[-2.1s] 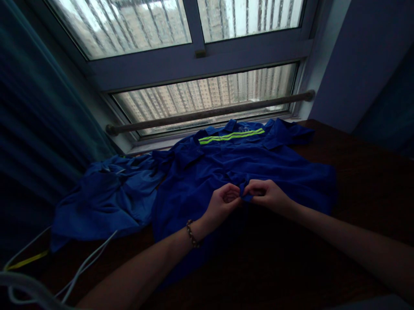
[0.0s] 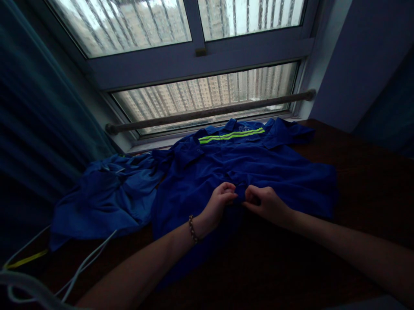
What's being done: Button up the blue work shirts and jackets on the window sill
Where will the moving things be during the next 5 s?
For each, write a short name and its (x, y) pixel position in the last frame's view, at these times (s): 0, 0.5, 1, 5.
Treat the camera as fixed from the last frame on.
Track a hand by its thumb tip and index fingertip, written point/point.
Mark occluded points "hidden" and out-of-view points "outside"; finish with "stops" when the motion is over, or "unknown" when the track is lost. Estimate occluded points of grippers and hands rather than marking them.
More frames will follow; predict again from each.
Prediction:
dark blue work jacket: (236, 175) (236, 175) (237, 173) (247, 185)
left hand: (238, 197)/(235, 189) (246, 200)/(240, 191) (242, 195)/(239, 185) unknown
right hand: (244, 204)/(249, 202) (245, 193)/(253, 203) (258, 197)/(263, 198) outside

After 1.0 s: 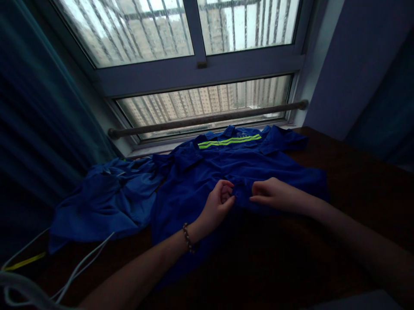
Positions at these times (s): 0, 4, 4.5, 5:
dark blue work jacket: (234, 177) (244, 189) (245, 188) (239, 192)
right hand: (253, 199)/(258, 200) outside/(383, 3) (283, 2)/(282, 21) (259, 129)/(257, 120)

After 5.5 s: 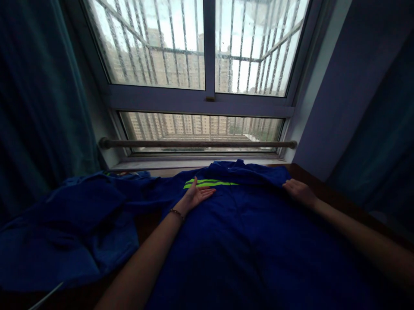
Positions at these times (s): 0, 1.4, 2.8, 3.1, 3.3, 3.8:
dark blue work jacket: (236, 228) (233, 225) (232, 220) (233, 222) (232, 223) (231, 225)
left hand: (200, 179)/(212, 187) (203, 183)/(201, 181) (199, 186)/(193, 179) (162, 186)/(157, 175) (115, 200)/(103, 191) (123, 192)/(121, 188)
right hand: (289, 189)/(285, 190) (264, 175)/(260, 169) (259, 175)/(266, 173) (260, 187)/(266, 183) (260, 186)/(265, 183) (240, 178)/(245, 173)

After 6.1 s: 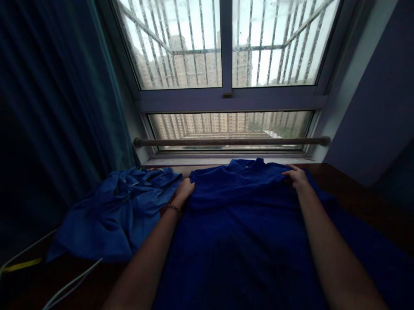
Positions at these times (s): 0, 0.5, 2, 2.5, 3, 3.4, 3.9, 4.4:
dark blue work jacket: (243, 224) (256, 225) (280, 208) (294, 264) (296, 271) (290, 274) (302, 290) outside
left hand: (195, 182)/(192, 184) (227, 188)/(223, 180) (201, 159)/(200, 153) outside/(187, 269) outside/(181, 291) (160, 309)/outside outside (247, 277)/(257, 255)
right hand: (285, 172)/(286, 166) (295, 171)/(299, 166) (363, 152)/(362, 148) outside outside outside outside/(287, 271) outside/(289, 294)

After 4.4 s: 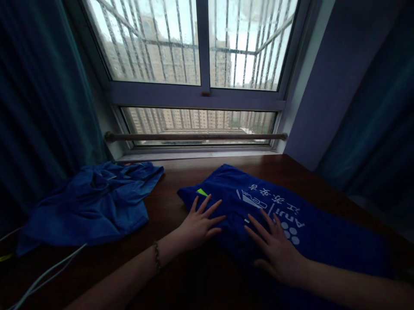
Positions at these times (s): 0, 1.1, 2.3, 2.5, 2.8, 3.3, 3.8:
dark blue work jacket: (278, 228) hidden (292, 190) stops
light blue work shirt: (96, 205) (96, 205) (151, 207) (186, 214) (192, 212) (203, 212) (207, 222)
left hand: (219, 230)/(227, 216) (221, 218)/(217, 222) (212, 215)/(220, 210) (215, 211)/(220, 204) (204, 206)/(198, 188) (192, 206)/(188, 189) (197, 232)/(208, 200)

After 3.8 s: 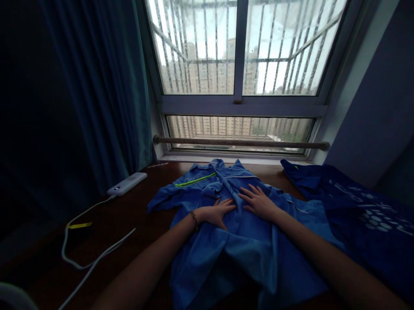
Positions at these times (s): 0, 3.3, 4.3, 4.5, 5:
light blue work shirt: (236, 228) (234, 237) (231, 225) stops
right hand: (244, 206)/(239, 193) (230, 187)/(235, 184) (234, 186)/(236, 183) (235, 184)/(235, 184) (233, 178)/(229, 179)

